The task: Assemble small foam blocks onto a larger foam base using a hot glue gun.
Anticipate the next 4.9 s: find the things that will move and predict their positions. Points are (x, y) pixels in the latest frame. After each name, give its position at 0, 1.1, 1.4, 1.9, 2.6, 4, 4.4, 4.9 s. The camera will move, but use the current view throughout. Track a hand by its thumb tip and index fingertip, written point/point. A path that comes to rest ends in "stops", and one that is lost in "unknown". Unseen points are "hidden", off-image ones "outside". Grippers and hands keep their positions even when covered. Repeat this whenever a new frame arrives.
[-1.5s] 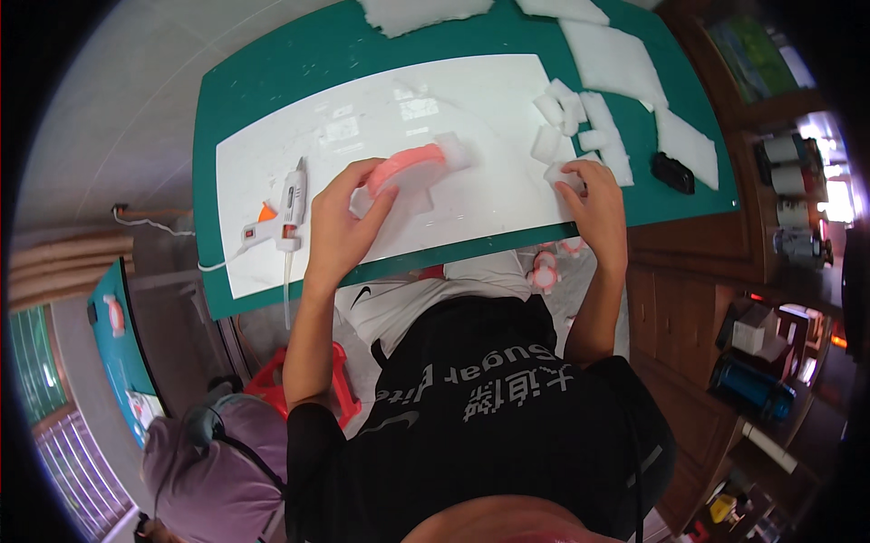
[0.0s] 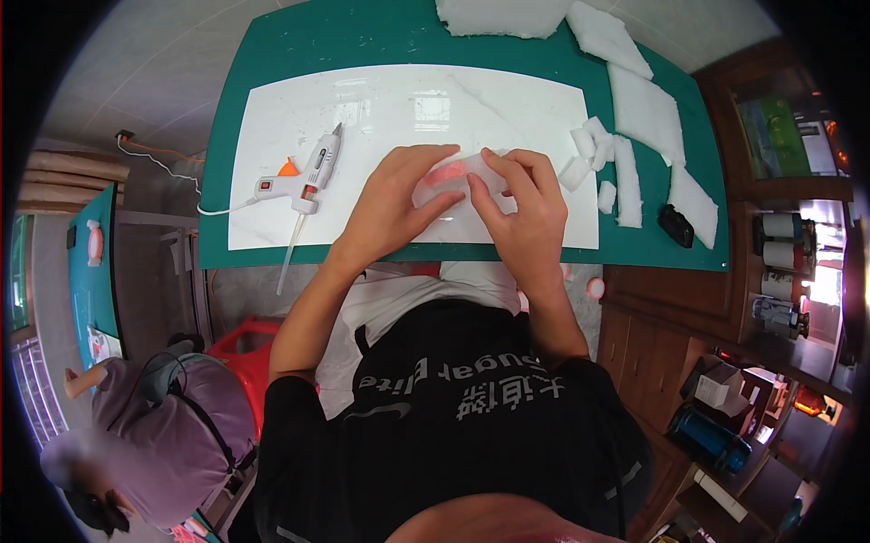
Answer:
pink-rimmed round foam base: (449, 181) (447, 183) (446, 183) (448, 182) (434, 165) (434, 139) stops
small white foam block: (489, 168) (487, 170) (484, 168) (486, 168) (461, 146) (545, 232) (606, 241) (534, 197)
left hand: (453, 193)/(448, 153) (427, 209)/(428, 165) (425, 208)/(426, 166) unknown
right hand: (477, 181)/(488, 154) (477, 181)/(488, 156) (474, 179)/(485, 154) (476, 178)/(486, 154) (464, 162)/(471, 131) (558, 254)/(555, 215) (608, 266)/(608, 230) (527, 211)/(535, 180)

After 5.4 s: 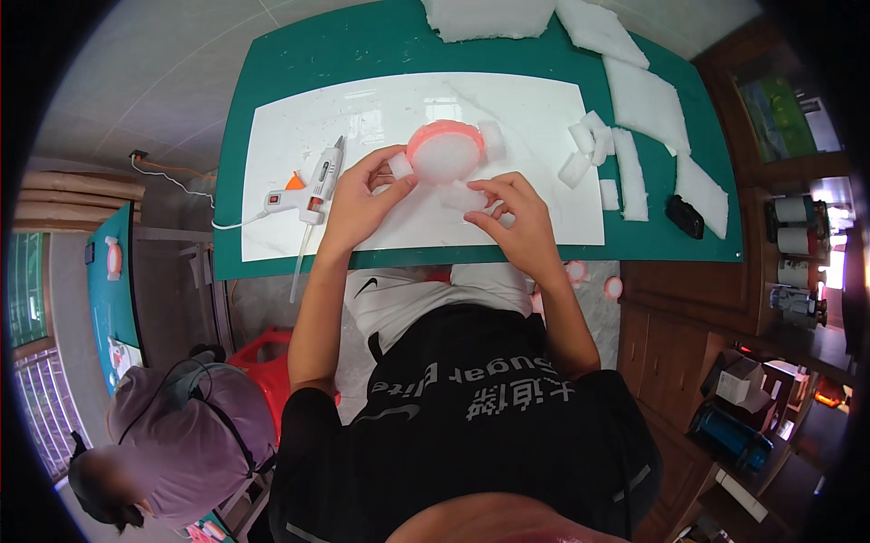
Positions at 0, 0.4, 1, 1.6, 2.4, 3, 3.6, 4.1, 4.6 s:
pink-rimmed round foam base: (444, 152) (457, 163) (454, 176) (458, 183) (460, 190) (458, 190) (449, 200) (460, 199) (481, 173)
small white foam block: (464, 198) (505, 170) (487, 157) (488, 160) (488, 176) (480, 180) (472, 184) (482, 195) hidden
left hand: (414, 180)/(407, 150) (427, 192)/(420, 153) (437, 205)/(434, 165) (441, 212)/(439, 172) (441, 219)/(442, 178) (433, 220)/(443, 176) (451, 220)/(461, 160) (452, 206)/(475, 162) (444, 194)/(464, 144)
right hand: (471, 218)/(471, 187) (498, 198)/(509, 159) (487, 194)/(479, 159) (485, 198)/(478, 167) (483, 204)/(489, 169) unknown

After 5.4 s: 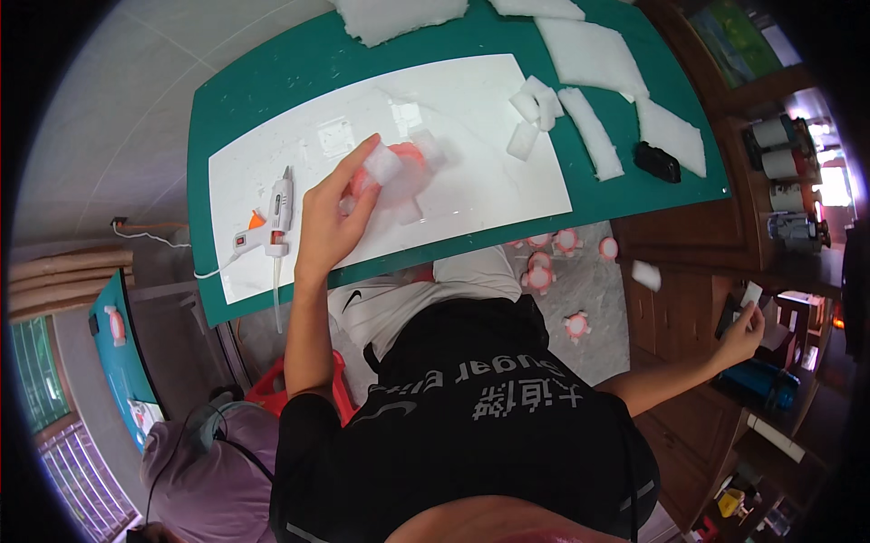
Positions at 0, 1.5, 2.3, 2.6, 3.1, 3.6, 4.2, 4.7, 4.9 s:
pink-rimmed round foam base: (394, 174) (389, 179) (389, 174) (406, 152) (458, 165) (472, 169) (465, 172) (488, 196) (483, 204)
small white foam offcut: (647, 276) (620, 133) stops
left hand: (375, 186)/(374, 140) (371, 189)/(364, 143) (368, 179)/(346, 131) (387, 156)/(356, 116) (445, 164)/(412, 120) (466, 165)/(435, 122) (458, 167)/(424, 123) (464, 206)/(443, 147) (454, 216)/(436, 159)
right hand: (751, 299)/(754, 305) outside (719, 183)/(708, 172) (614, 192)/(610, 173) (514, 200)/(500, 164) (522, 196)/(509, 169) (527, 199)/(513, 166) (532, 206)/(541, 142) (503, 213)/(519, 148)

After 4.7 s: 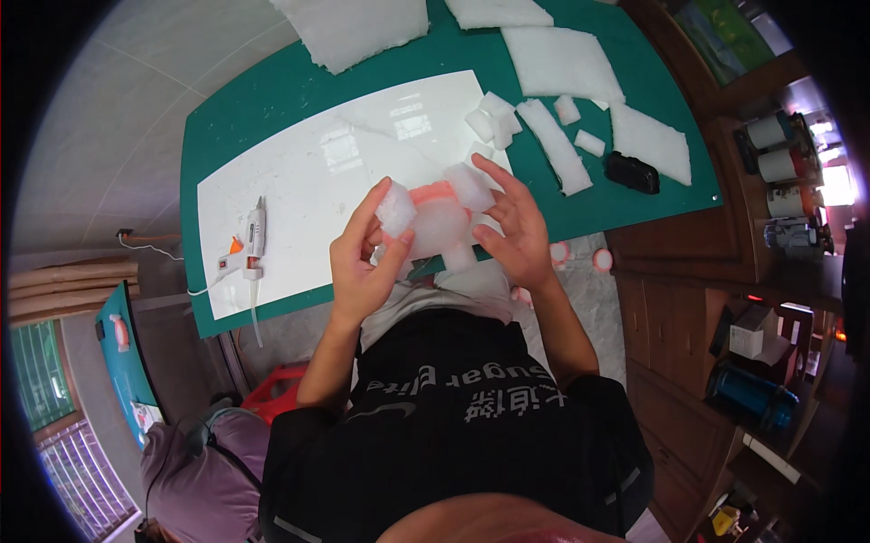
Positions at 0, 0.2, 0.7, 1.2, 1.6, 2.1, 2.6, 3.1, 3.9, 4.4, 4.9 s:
pink-rimmed round foam base: (435, 221) (421, 231) (338, 240) (342, 225) (397, 232) (424, 255) (671, 321) (616, 330) (561, 338) stops
bunch of small foam blocks: (492, 124) (492, 124) (492, 124) (492, 124) (492, 124) (492, 124) (492, 124) (492, 124) (492, 124) (492, 124) (504, 104)
left hand: (406, 235)/(383, 179) (398, 244)/(378, 190) (344, 249)/(323, 200) (342, 232)/(305, 186) (360, 240)/(354, 186) (340, 258)/(375, 201) (394, 273)/(410, 239) (365, 304)/(375, 282) (354, 292)/(367, 274) (356, 300)/(373, 283) (353, 311)/(377, 286)
right hand: (476, 231)/(484, 164) (447, 239)/(459, 173) (385, 234)/(388, 177) (396, 224)/(412, 155) (445, 224)/(443, 172) (461, 259)/(457, 188) (680, 327)/(677, 282) (591, 333)/(596, 332) (591, 247)/(595, 219) (484, 195)/(503, 140) (466, 160)/(471, 106)

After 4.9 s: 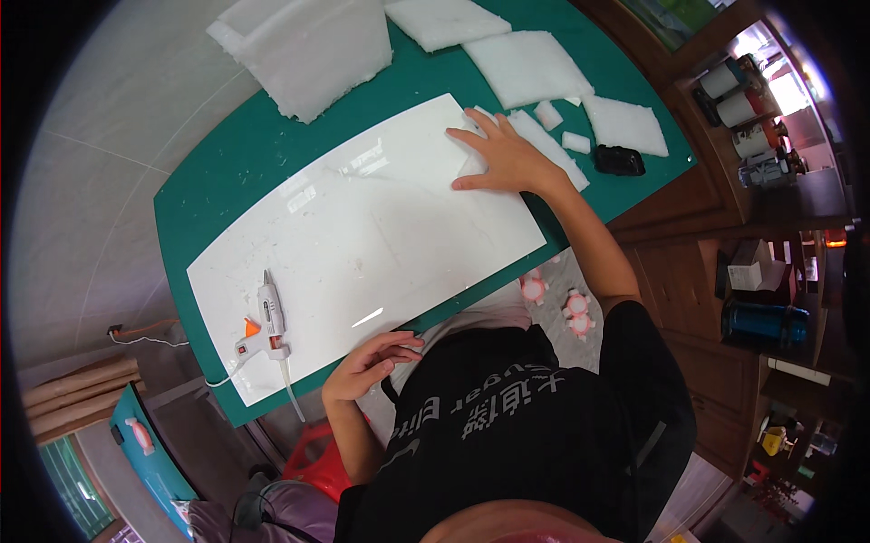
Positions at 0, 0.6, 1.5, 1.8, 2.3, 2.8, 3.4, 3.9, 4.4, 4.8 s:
bunch of small foam blocks: (487, 124) (515, 129) (554, 124) (544, 124) (540, 125) (527, 141) stops
large white foam box: (309, 49) (309, 49) (309, 49) (309, 49) (309, 49) (309, 49) (309, 49) (294, 38) (314, 25) (326, 23)
right hand: (463, 187)/(454, 131) (501, 145)/(507, 113) (551, 126)/(553, 117) (531, 123)/(546, 107) (538, 122)/(543, 100) (542, 133)/(535, 113) (534, 126)/(533, 105) (343, 129)/(312, 120) (339, 112)/(315, 99) (361, 112)/(342, 95)

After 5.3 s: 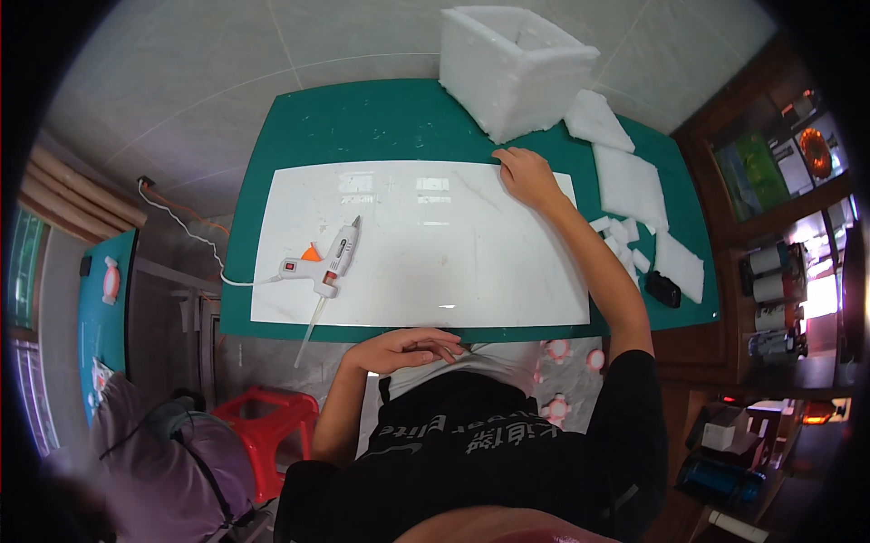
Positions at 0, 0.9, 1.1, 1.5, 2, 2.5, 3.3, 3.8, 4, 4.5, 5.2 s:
pink-rimmed round foam base: hidden hidden hidden (105, 322) (105, 322) (105, 322) (105, 322) (105, 322) (110, 308) (71, 309) (474, 175)
left hand: (434, 359)/(458, 340) (420, 346)/(444, 329) (425, 342)/(447, 325) (438, 337)/(459, 321) (327, 389)/(333, 364) (162, 319)/(158, 313) (128, 325)/(114, 327) (127, 319)/(114, 324) (130, 318)/(116, 318) (80, 298)/(81, 288) (353, 235)/(369, 179)
right hand: (506, 164)/(498, 155) (626, 286)/(627, 274) (620, 290)/(623, 280) (621, 285)/(622, 275) (626, 282)/(625, 276) (641, 286)/(641, 279) (662, 288)/(658, 284) (660, 284)/(656, 282) (666, 292)/(665, 289) (639, 290)/(637, 291) (627, 288)/(627, 287)

